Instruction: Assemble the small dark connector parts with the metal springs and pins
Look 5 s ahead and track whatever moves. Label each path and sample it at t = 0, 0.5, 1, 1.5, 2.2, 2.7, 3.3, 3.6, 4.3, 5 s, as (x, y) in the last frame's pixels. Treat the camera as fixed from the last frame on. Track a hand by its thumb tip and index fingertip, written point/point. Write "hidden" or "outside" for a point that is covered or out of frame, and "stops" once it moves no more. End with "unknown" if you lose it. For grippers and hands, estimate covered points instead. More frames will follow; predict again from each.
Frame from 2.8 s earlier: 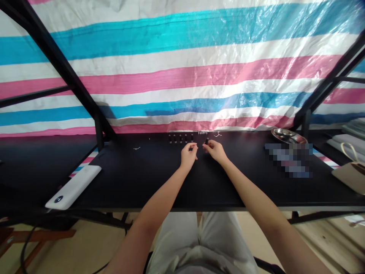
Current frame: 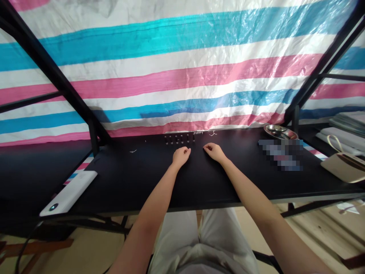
right hand: (206, 149)/(204, 149) (206, 149)/(204, 149) (205, 149)/(203, 149) (196, 144)/(197, 142) (194, 142)/(196, 143) (196, 146)/(196, 146) stops

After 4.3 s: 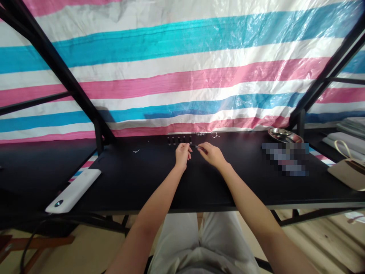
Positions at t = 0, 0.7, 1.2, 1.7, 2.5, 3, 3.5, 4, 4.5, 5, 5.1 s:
small dark connector with metal clip: (194, 146) (196, 146) (197, 147) (197, 149) (199, 149) (214, 137) (215, 135) (213, 135) stops
left hand: (189, 144)/(188, 148) (197, 147)/(194, 148) (197, 147)/(195, 148) (196, 147)/(196, 149) (193, 150)/(195, 152) (196, 153)/(198, 156) stops
right hand: (200, 150)/(198, 148) (199, 150)/(198, 149) (199, 151)/(197, 151) (197, 153)/(198, 155) (199, 151)/(202, 154) (214, 140)/(216, 142) stops

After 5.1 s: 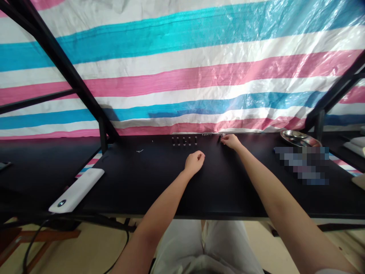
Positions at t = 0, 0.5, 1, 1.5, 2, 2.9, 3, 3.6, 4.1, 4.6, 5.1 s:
small dark connector with metal clip: (196, 141) (196, 141) (196, 141) (196, 140) (199, 141) (204, 148) stops
left hand: (203, 156)/(204, 158) (203, 156)/(204, 158) (202, 155)/(204, 158) (195, 150)/(197, 151) (195, 151)/(197, 151) (201, 147)/(200, 148) (201, 148)/(201, 149) (201, 149)/(199, 147) (201, 150)/(200, 147) (200, 149)/(200, 149) (197, 148)/(199, 155)
right hand: (221, 141)/(221, 142) (222, 142)/(222, 142) (216, 148)/(217, 148) (195, 144)/(196, 140) (198, 145)/(198, 144) (207, 149)/(203, 145) (207, 150)/(203, 145) (211, 145)/(208, 146) (210, 146)/(211, 151) stops

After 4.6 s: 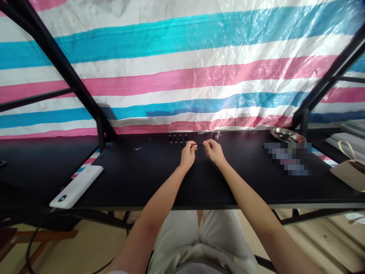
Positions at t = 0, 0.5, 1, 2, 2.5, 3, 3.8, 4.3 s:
left hand: (195, 146)/(196, 145) (193, 144)/(195, 151) (192, 143)/(194, 153) (198, 147)/(199, 145) (197, 146)/(199, 145) (196, 145)/(198, 148) (191, 144)/(194, 150) (196, 145)/(196, 145)
right hand: (204, 142)/(205, 147) (203, 142)/(204, 147) (203, 143)/(204, 147) (205, 140)/(205, 144) (205, 140)/(205, 144) (205, 140)/(205, 144) (205, 140)/(206, 144) (209, 138)/(208, 139)

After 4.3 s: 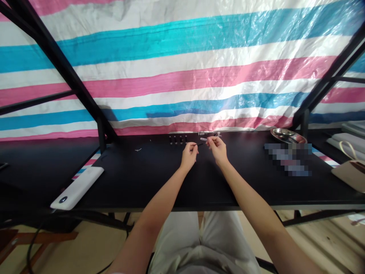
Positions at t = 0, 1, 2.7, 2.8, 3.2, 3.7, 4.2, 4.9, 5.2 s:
small dark connector with metal clip: (203, 141) (199, 146) (198, 148) (198, 148) (213, 141) (216, 137) stops
right hand: (209, 139)/(208, 140) (198, 151)/(198, 150) (197, 153)/(197, 152) (196, 154)/(196, 152) (212, 141)/(212, 141) (216, 138)/(217, 138) (215, 139)/(216, 138) (220, 141)/(220, 139) (219, 141)/(219, 141)

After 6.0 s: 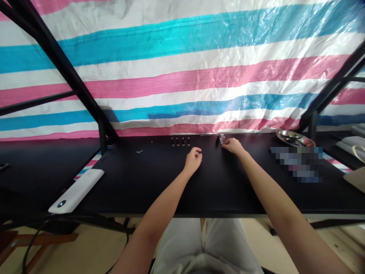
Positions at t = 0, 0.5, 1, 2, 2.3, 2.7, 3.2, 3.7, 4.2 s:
small dark connector with metal clip: (189, 141) (189, 141) (189, 140) (195, 151) (200, 152) stops
left hand: (200, 156)/(202, 152) (198, 154)/(200, 150) (191, 146)/(187, 134) (193, 149)/(193, 149) (197, 151)/(197, 150) (197, 150)/(196, 150) (201, 155)/(201, 155) (203, 157)/(202, 155) (200, 153)/(201, 154)
right hand: (223, 147)/(224, 146) (212, 154)/(212, 154) (209, 154)/(206, 154) (209, 154)/(206, 154) (205, 155)/(203, 152) (206, 155)/(204, 154) (205, 152)/(204, 152) (203, 153)/(203, 154) (202, 154)/(202, 155)

